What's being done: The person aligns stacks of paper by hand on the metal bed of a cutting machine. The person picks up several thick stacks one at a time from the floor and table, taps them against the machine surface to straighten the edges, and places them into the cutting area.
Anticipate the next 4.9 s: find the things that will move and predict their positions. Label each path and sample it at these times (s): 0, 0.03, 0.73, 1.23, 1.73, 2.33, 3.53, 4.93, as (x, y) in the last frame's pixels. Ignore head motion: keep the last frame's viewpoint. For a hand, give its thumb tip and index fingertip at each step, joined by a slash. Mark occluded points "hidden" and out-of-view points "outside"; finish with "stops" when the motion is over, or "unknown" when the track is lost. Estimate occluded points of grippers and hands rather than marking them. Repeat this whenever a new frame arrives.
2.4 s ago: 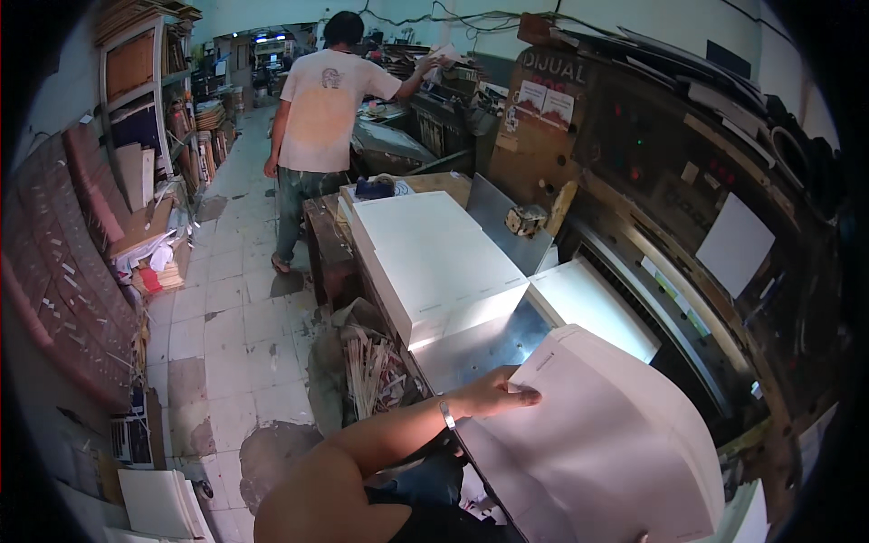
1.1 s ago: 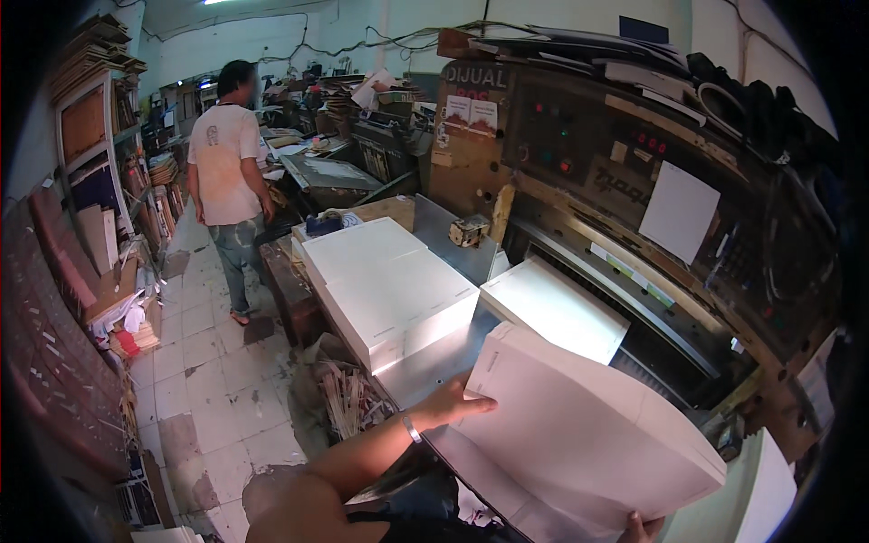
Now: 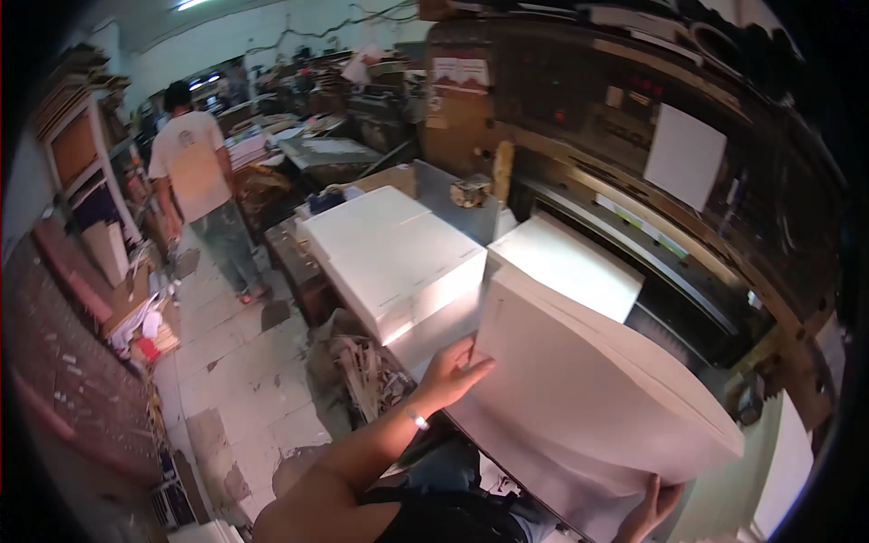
thick stack of white printed paper sheets: (591, 394) (593, 394) (574, 397) (592, 397) (588, 398) (579, 403) (561, 401) (629, 342)
left hand: (492, 361)/(491, 332) (494, 359)/(494, 323) (480, 358)/(480, 351) (454, 348)/(459, 342) (457, 349)/(468, 319) (471, 363)/(468, 333) (485, 370)/(481, 338) (537, 333)/(544, 316)
right hand: (655, 475)/(679, 460) (656, 475)/(679, 457) (636, 471)/(660, 462) (638, 469)/(672, 460) (640, 469)/(670, 447) (627, 473)/(650, 461) (596, 389)/(606, 353) (662, 418)/(678, 402)

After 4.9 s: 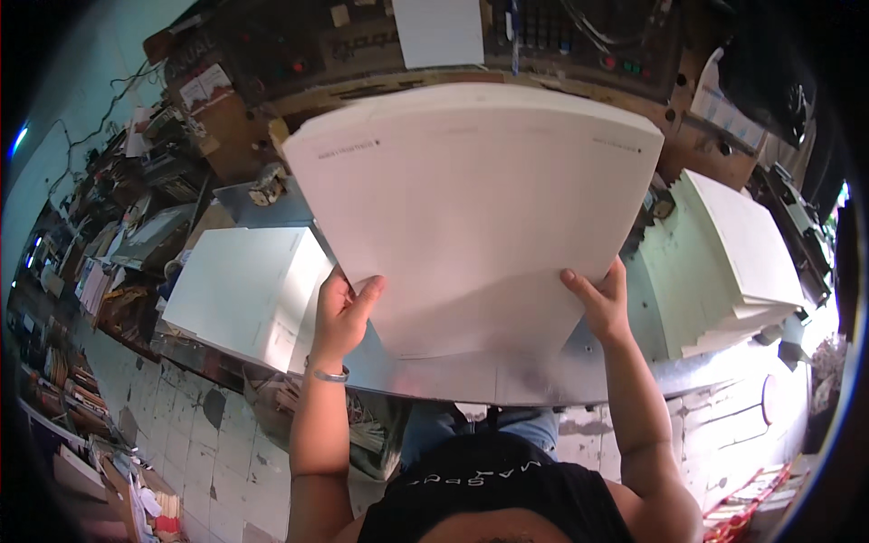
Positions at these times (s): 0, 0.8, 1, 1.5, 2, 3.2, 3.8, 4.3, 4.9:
thick stack of white printed paper sheets: (475, 224) (472, 236) (474, 236) (475, 238) (484, 225) (439, 236) (416, 235) (463, 230) (461, 232)
left hand: (379, 276)/(379, 256) (380, 288)/(375, 261) (392, 286)/(391, 266) (377, 287)/(369, 254) (391, 289)/(377, 259) (348, 318)/(340, 299) (341, 307)/(333, 290) (377, 309)/(367, 279) (377, 308)/(363, 274)
right hand: (564, 269)/(572, 244) (563, 292)/(567, 273) (559, 298)/(562, 280) (555, 299)/(560, 276) (568, 282)/(580, 258) (542, 305)/(569, 259) (530, 306)/(540, 272) (554, 296)/(567, 276) (549, 298)/(558, 287)

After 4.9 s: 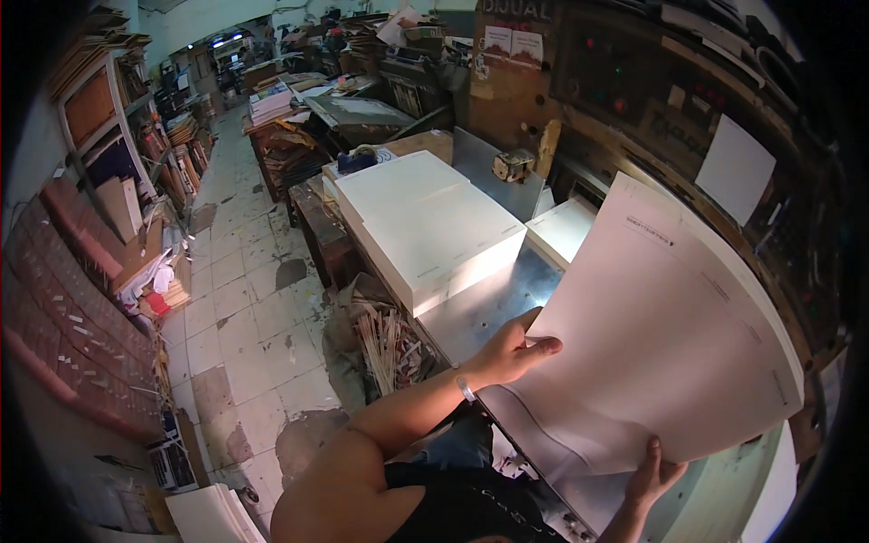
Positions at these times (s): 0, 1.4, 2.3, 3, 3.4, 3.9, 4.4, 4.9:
thick stack of white printed paper sheets: (652, 339) (651, 337) (650, 348) (640, 341) (650, 349) (599, 425) (582, 418) (582, 427)
left hand: (559, 343)/(564, 308) (537, 327)/(554, 315) (553, 320)/(547, 323) (524, 336)/(530, 340) (502, 258)/(508, 266) (617, 325)/(589, 315) (600, 326)/(577, 318) (471, 229)/(483, 230)
right hand: (656, 433)/(664, 431) (656, 439)/(679, 427) (767, 395)/(783, 284) (749, 389)/(764, 323) (739, 458)/(761, 409) (615, 499)/(625, 485) (599, 496)/(604, 488) (601, 505)/(608, 493)

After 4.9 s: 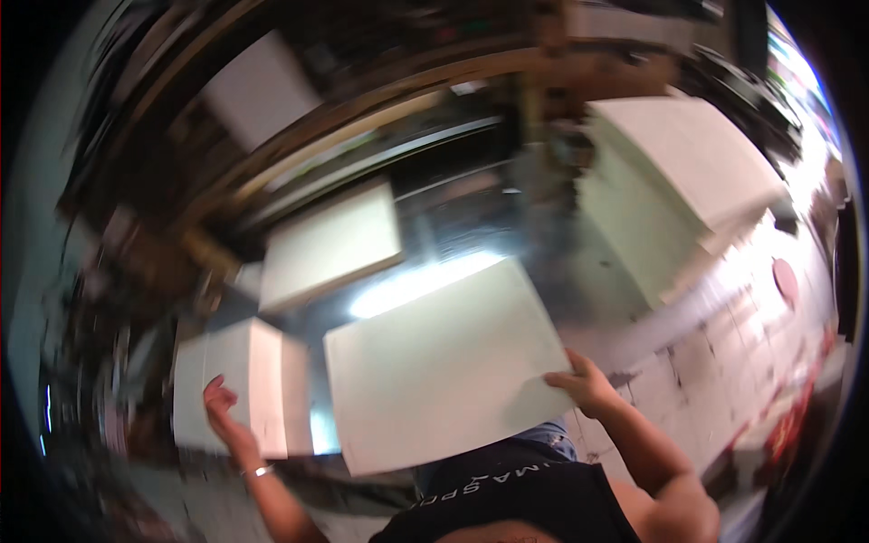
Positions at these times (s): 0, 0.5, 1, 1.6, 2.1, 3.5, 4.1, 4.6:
thick stack of white printed paper sheets: (445, 367) (408, 373) (399, 392) (383, 372) (345, 259) (308, 251) (282, 276) (295, 262)
left hand: (213, 397)/(223, 379) (336, 495)/(357, 451) (358, 465)/(356, 455) (341, 448)/(328, 435) (294, 307)/(291, 304) (253, 273)/(275, 281) (245, 277)/(262, 270) (252, 272)/(267, 265)
right hand: (546, 376)/(542, 357) (519, 373)/(511, 358) (523, 382)/(516, 355) (520, 367)/(514, 330) (441, 242)/(442, 222) (377, 182)/(376, 206) (320, 337)/(307, 327) (352, 337)/(339, 319)

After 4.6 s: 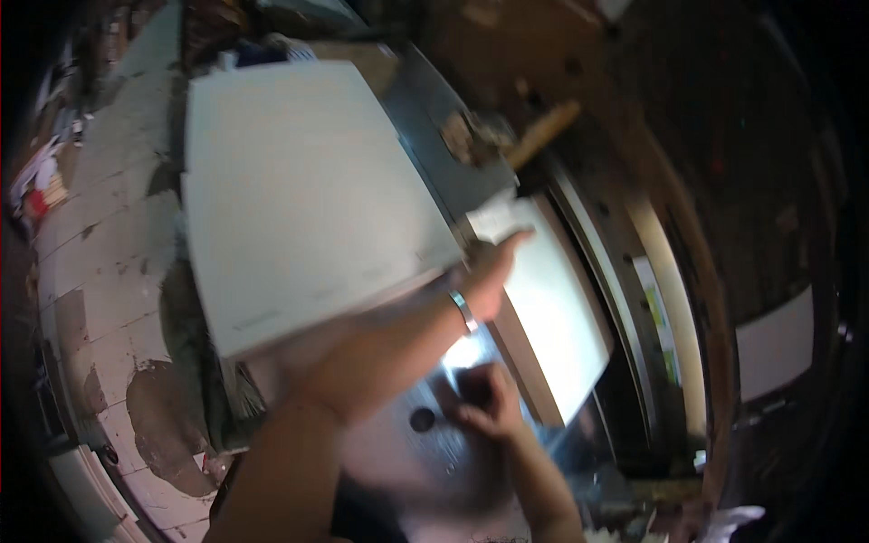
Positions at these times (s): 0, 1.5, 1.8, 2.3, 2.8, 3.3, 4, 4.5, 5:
left hand: (529, 230)/(526, 238) (547, 275)/(492, 280) (545, 276)/(491, 278) unknown
right hand: (457, 406)/(471, 372) (559, 409)/(586, 395) (550, 405)/(581, 391) (548, 406)/(583, 391) (544, 407)/(578, 391) (546, 403)/(581, 391) (549, 401)/(580, 390) unknown

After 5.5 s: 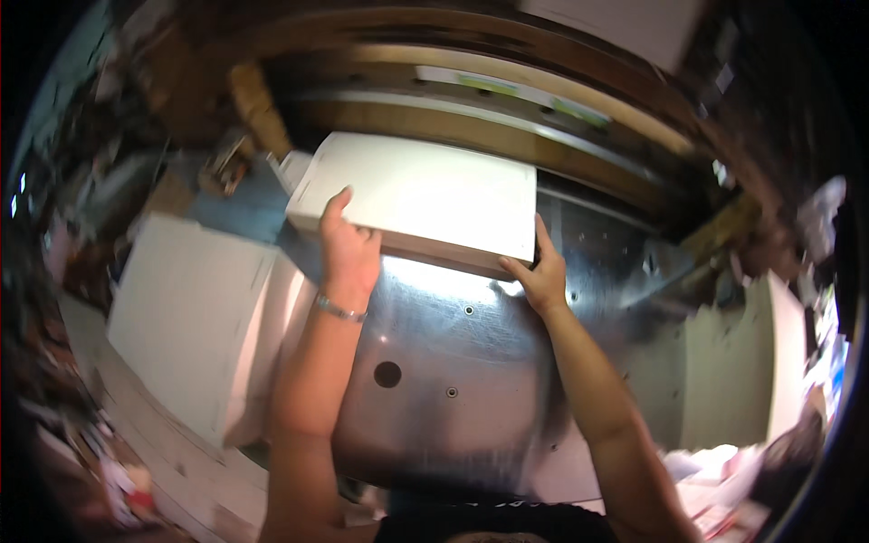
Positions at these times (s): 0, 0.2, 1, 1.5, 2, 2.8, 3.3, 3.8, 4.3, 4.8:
thick stack of white printed paper sheets: (424, 194) (441, 194) (441, 192) (442, 193) (441, 190) stops
left hand: (346, 188)/(365, 183) (333, 182)/(338, 171) (427, 143)/(359, 119) (458, 178)/(391, 143) (473, 237)/(432, 176) (430, 207)/(370, 166) (427, 337)/(394, 288) (424, 359)/(394, 314) (422, 366)/(395, 321) unknown
right hand: (503, 256)/(537, 213) (498, 258)/(539, 216) (504, 250)/(557, 207) (503, 250)/(563, 206) (506, 249)/(565, 204) (510, 243)/(566, 203) (502, 342)/(566, 275) (682, 438)/(709, 407) (766, 423)/(774, 417) (771, 431)/(776, 424)

